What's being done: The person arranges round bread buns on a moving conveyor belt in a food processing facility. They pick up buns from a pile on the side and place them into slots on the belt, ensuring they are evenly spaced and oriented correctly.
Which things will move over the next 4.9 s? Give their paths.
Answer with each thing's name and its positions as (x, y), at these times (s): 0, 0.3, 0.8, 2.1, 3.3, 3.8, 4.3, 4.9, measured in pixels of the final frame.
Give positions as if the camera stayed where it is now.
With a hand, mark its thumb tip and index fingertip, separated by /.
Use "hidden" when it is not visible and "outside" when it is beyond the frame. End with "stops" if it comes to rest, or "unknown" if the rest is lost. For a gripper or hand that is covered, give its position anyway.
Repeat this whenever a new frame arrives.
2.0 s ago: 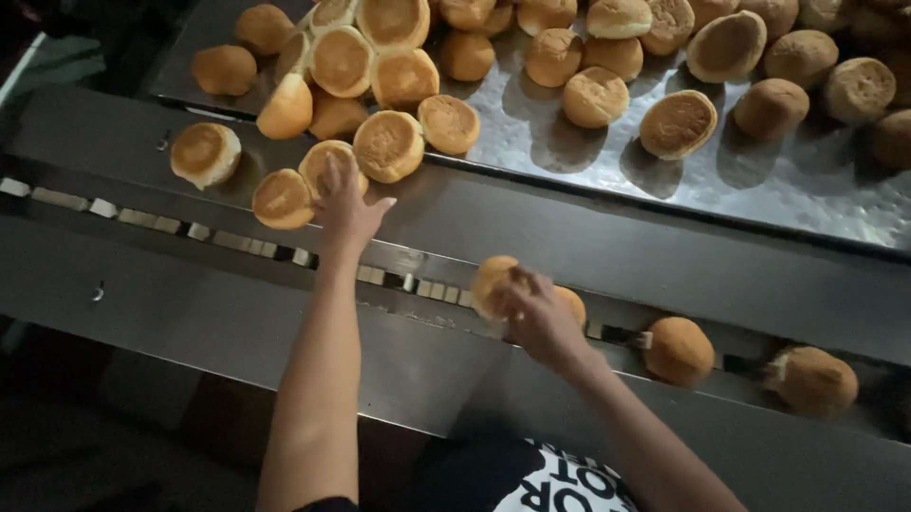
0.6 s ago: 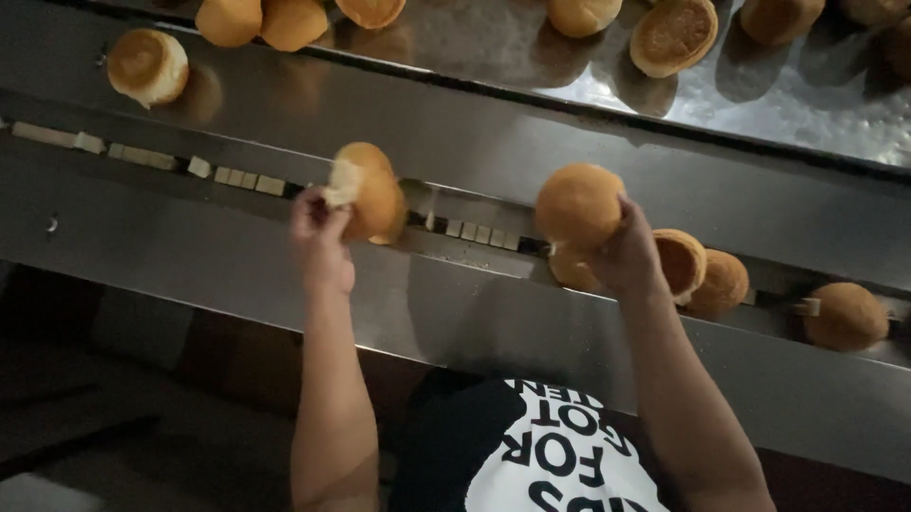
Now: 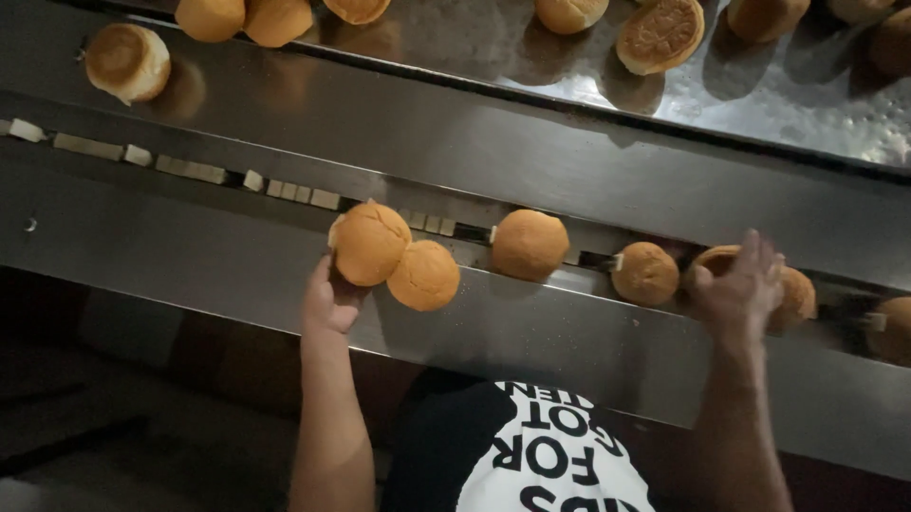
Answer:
large round bun: (370, 243) (364, 252) (392, 260) (430, 216) (680, 273) stops
small round bun: (423, 274) (408, 294) (426, 306) (535, 240) (816, 303) stops
round bun: (717, 273) (746, 298) (497, 235) (655, 241) (655, 241) hidden hidden hidden
cluster of joined buns: (245, 17) (245, 17) (245, 17) hidden (265, 1) (398, 61) (403, 82) (429, 90)
small round bun: hidden hidden hidden hidden (430, 47) (430, 47) (558, 188) outside
large round bun: hidden hidden hidden hidden hidden (455, 132) (472, 145) (530, 133)
round bun: hidden hidden hidden hidden hidden (333, 185) (355, 200) (404, 213)
left hand: (331, 253)/(347, 243) (318, 248)/(342, 238) (361, 253)/(355, 248) (436, 235)/(429, 212) outside (442, 168)/(424, 112) (451, 178)/(422, 123) (485, 229)/(460, 195)
right hand: (703, 268)/(752, 230) (765, 300)/(774, 278) (526, 276)/(525, 246) (517, 261)/(527, 223) (596, 270)/(599, 257) (538, 187)/(554, 128) (574, 219)/(571, 189) (512, 203)/(506, 138)

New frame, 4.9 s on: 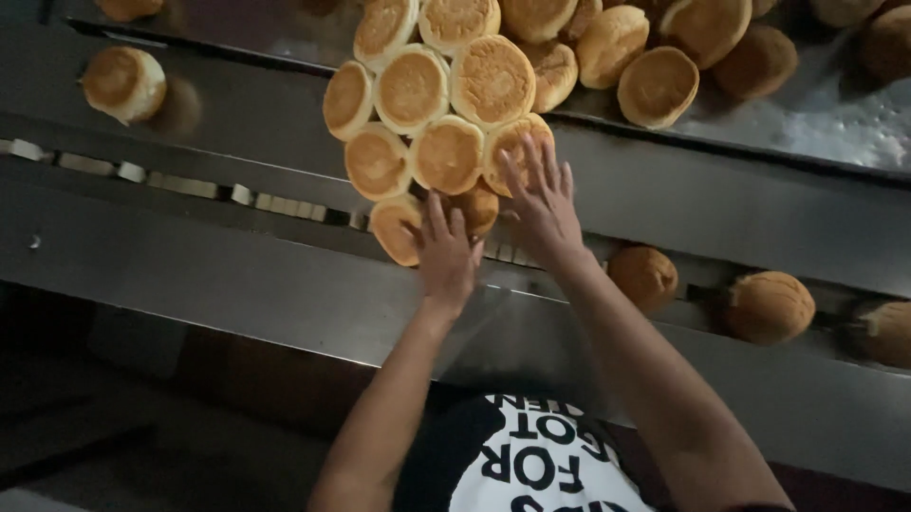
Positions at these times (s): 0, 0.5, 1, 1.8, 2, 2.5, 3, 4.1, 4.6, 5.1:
cluster of joined buns: (420, 107) (428, 100) (470, 114) (467, 137) (467, 137) (478, 147) (485, 140) (428, 114) stops
large round bun: (518, 152) (559, 236) (680, 284) (806, 311) (806, 311) (806, 311) (806, 311) hidden hidden hidden
round bun: (474, 210) (474, 210) (474, 210) (646, 277) (687, 288) (687, 288) (687, 288) hidden hidden hidden
round bun: (399, 229) (416, 229) (539, 244) (502, 263) (584, 290) (633, 281) (900, 258) stops
round bun: hidden hidden (531, 159) (533, 179) (533, 179) (548, 220) (589, 198) (833, 269) stops
round bun: hidden hidden (579, 72) (579, 72) (579, 72) (579, 72) (579, 72) (579, 72) (622, 63) (597, 253)
round bun: (658, 87) (658, 87) (658, 87) (658, 87) (658, 87) (658, 87) (658, 87) (692, 80) (649, 246) (860, 268)
left hand: (481, 243)/(455, 210) (504, 228)/(469, 187) (504, 288)/(529, 258) (431, 263)/(449, 239) (496, 308)/(516, 265) (520, 209)/(478, 217) (518, 243)/(532, 215) (574, 150)/(579, 107) (602, 94)/(574, 81) (539, 252)/(530, 234)
right hand: (507, 218)/(499, 153) (576, 216)/(563, 209) (624, 265)/(648, 232) (632, 298)/(659, 252) (575, 322)/(611, 264) (629, 298)/(628, 269) (536, 225)/(553, 184) (645, 127)/(673, 74) (623, 275)/(616, 274) (688, 193)/(707, 156)

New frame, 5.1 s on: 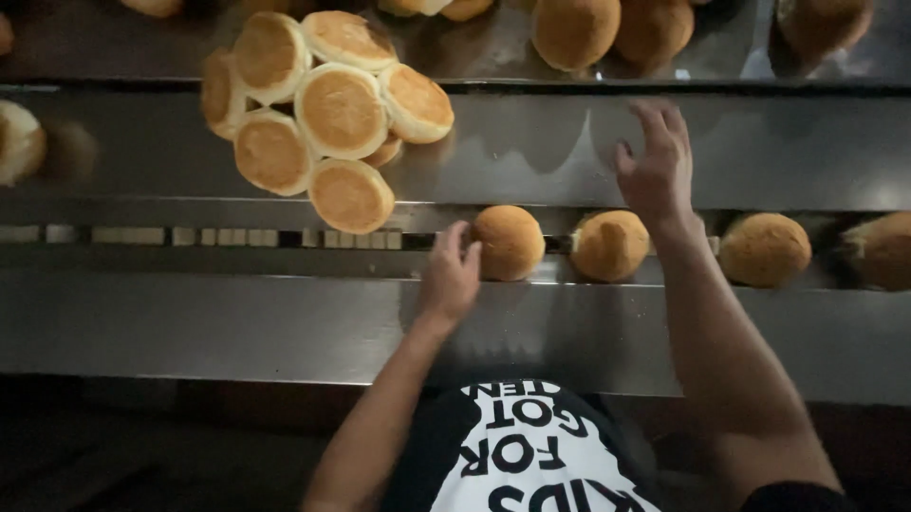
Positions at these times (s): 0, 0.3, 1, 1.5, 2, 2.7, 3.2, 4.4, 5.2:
cluster of joined buns: (327, 114) (327, 114) (326, 107) (327, 141) (328, 137) stops
round bun: (507, 242) (513, 249) (577, 250) (577, 250) (577, 250) (577, 250) (577, 250) hidden hidden
round bun: (575, 28) (570, 19) (469, 244) (723, 244) stops
round bun: (350, 195) (350, 195) (348, 185) (410, 227) (419, 207) (582, 241) (656, 242) outside outside
large round bun: (273, 151) (273, 151) (273, 151) (335, 205) (327, 206) (466, 252) (634, 251) outside outside
round bun: hidden hidden hidden hidden hidden hidden hidden outside (872, 136)
round bun: hidden hidden hidden hidden hidden hidden hidden outside (876, 254)
left hand: (475, 242)/(464, 223) (509, 285)/(518, 268) (376, 183)/(309, 176) (386, 238)/(379, 219) (370, 247)/(374, 198) (421, 273)/(420, 224) (526, 240)/(527, 220) (691, 19)/outside (683, 269)/(664, 233)
right hand: (622, 146)/(631, 102) (575, 72)/(587, 2) (483, 274)/(478, 246) (431, 269)/(418, 224) (428, 250)/(422, 208) (608, 236)/(619, 229) (693, 275)/(702, 257) (751, 304)/(752, 291) (738, 195)/(774, 141)

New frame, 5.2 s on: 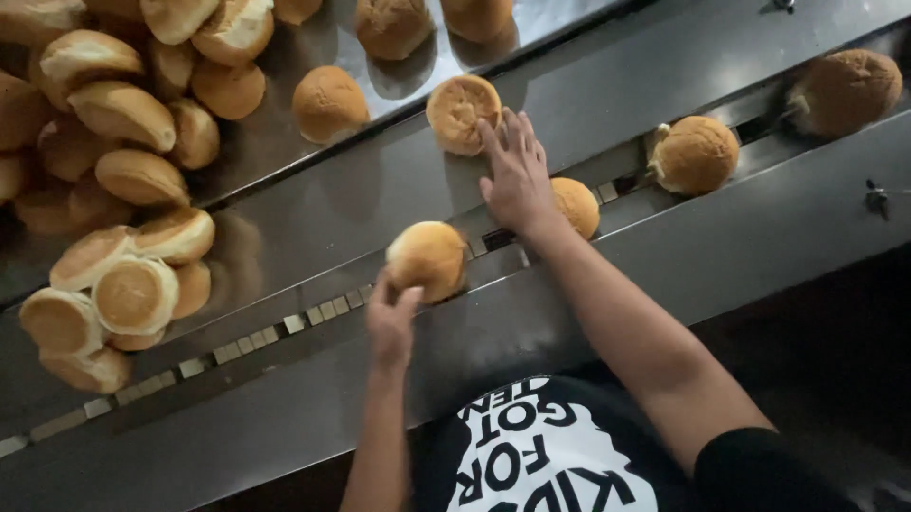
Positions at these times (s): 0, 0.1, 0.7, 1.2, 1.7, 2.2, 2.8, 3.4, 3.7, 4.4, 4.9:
round bun: (464, 114) (473, 106) (486, 90) (467, 180) (412, 264) (583, 148) stops
round bun: (424, 257) (401, 265) (461, 231) stops
round bun: (446, 277) (570, 176) (570, 176) (570, 176) (570, 176) (570, 176) (570, 176) hidden hidden hidden hidden
dimpled round bun: (330, 104) (330, 104) (330, 104) (349, 151) (301, 307) (460, 232) (460, 232) (460, 232) (460, 232) (649, 171) (853, 69)
round bun: hidden hidden hidden hidden hidden outside outside (358, 154) (343, 251) (374, 288) (374, 288)
round bun: hidden hidden outside outside outside outside (473, 67) (420, 180) (435, 230) (765, 30) (765, 30)
small round bun: (393, 24) (393, 24) (393, 24) (393, 24) (393, 24) (393, 24) (393, 24) (393, 24) (393, 24) (393, 24) (342, 172)
left hand: (426, 288)/(407, 257) (388, 290)/(370, 263) (391, 197)/(364, 164) (360, 195)/(342, 166) (317, 347)/(294, 327) (395, 122)/(365, 84) (474, 21)/outside (390, 183)/(356, 174) (365, 283)/(342, 268) (342, 226)/(312, 205) (349, 200)/(327, 165)
right hand: (485, 182)/(479, 123) (497, 159)/(493, 119) (480, 138)/(487, 70) (488, 220)/(493, 198) (426, 277)/(434, 244) (520, 262)/(516, 244) (540, 260)/(545, 235) (444, 219)/(437, 166) (472, 272)/(455, 212) (604, 213)/(602, 203) (595, 260)/(588, 246)

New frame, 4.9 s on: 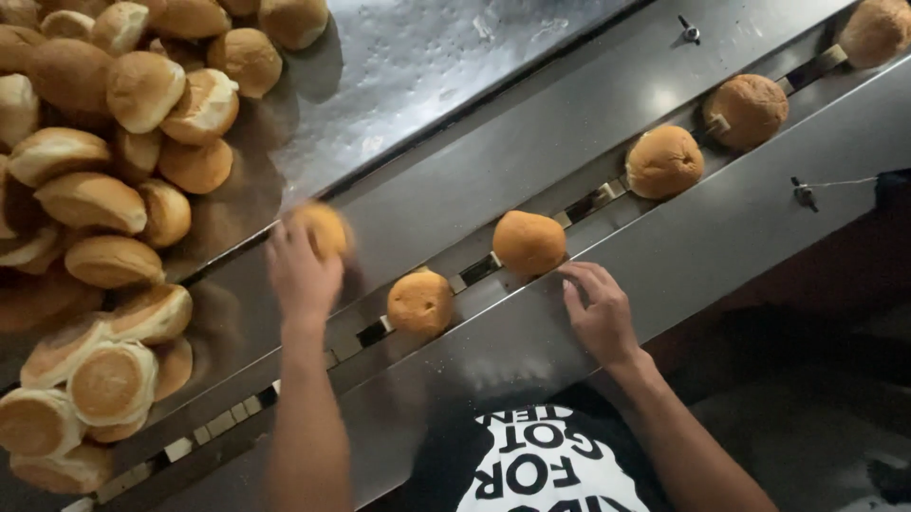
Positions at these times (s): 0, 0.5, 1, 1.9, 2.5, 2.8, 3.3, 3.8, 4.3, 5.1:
round bun: (420, 303) (420, 303) (533, 207) (680, 193) (680, 193) (680, 193) (680, 193) (680, 193) hidden hidden
small round bun: (319, 232) (419, 303) (492, 180) (492, 180) (492, 180) (492, 180) (492, 180) (492, 180) hidden hidden
round bun: hidden hidden hidden (384, 208) (498, 268) (507, 270) (619, 207) stops
small pale bun: hidden hidden hidden (398, 263) (420, 368) (339, 386) (404, 337) stops
oval bun: hidden hidden hidden (394, 331) (394, 331) (394, 331) (463, 286) (501, 260) (553, 229) (553, 229)
oval bun: hidden hidden hidden (276, 244) (276, 244) (276, 244) (276, 244) (347, 262) (442, 297) (429, 301)
round bun: hidden hidden hidden (273, 305) (273, 305) (273, 305) (273, 305) (298, 319) (319, 370) (339, 353)
left hand: (327, 254)/(303, 225) (417, 336)/(412, 301) (257, 59)/(191, 20) (429, 306)/(427, 280) (451, 374)/(448, 335) (383, 362)/(362, 331) (347, 326)/(312, 311) (338, 288)/(326, 265) (291, 369)/(272, 348) (267, 304)/(247, 293)
right hand: (566, 281)/(558, 268) (529, 281)/(522, 265) (555, 235)/(550, 220) (463, 269)/(458, 220) (506, 276)/(522, 231) (497, 273)/(506, 231) (492, 296)/(489, 265) (485, 304)/(482, 267) (450, 325)/(447, 264) (484, 318)/(477, 288)

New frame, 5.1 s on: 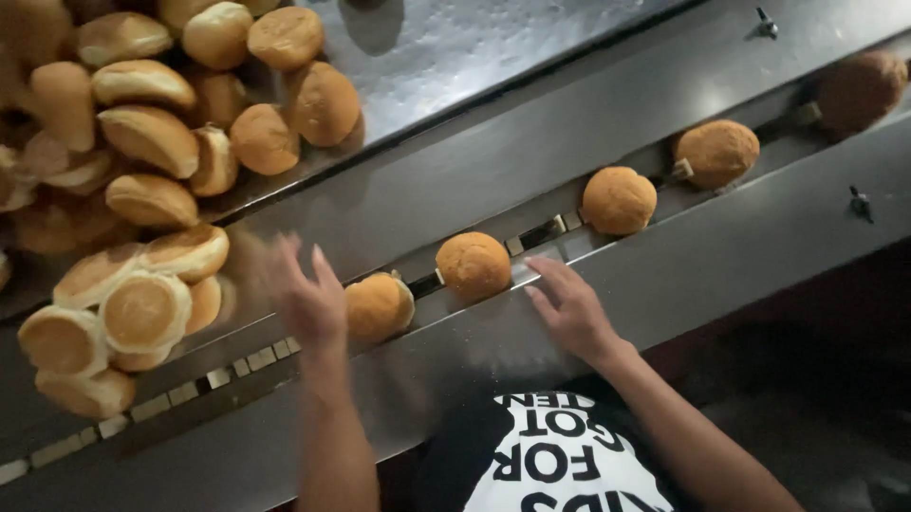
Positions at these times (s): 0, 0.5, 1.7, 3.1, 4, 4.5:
large round bun: (325, 102) (368, 112) (626, 299) (620, 195) stops
small round bun: (265, 138) (300, 129) (528, 272) (502, 250) stops
round bun: hidden hidden (383, 101) (379, 93) (598, 305) (622, 303)
round bun: hidden hidden (359, 77) (346, 73) (478, 164) (516, 242)
left hand: (312, 249)/(294, 235) (377, 146)/(339, 109) (534, 308)/(559, 275) (400, 109)/(354, 76) (506, 205)/(481, 149) (507, 272)/(515, 226)
right hand: (528, 288)/(523, 258) (582, 295)/(580, 272) (637, 301)/(651, 267) (652, 277)/(652, 258) (597, 306)/(604, 273) (624, 311)/(624, 282)

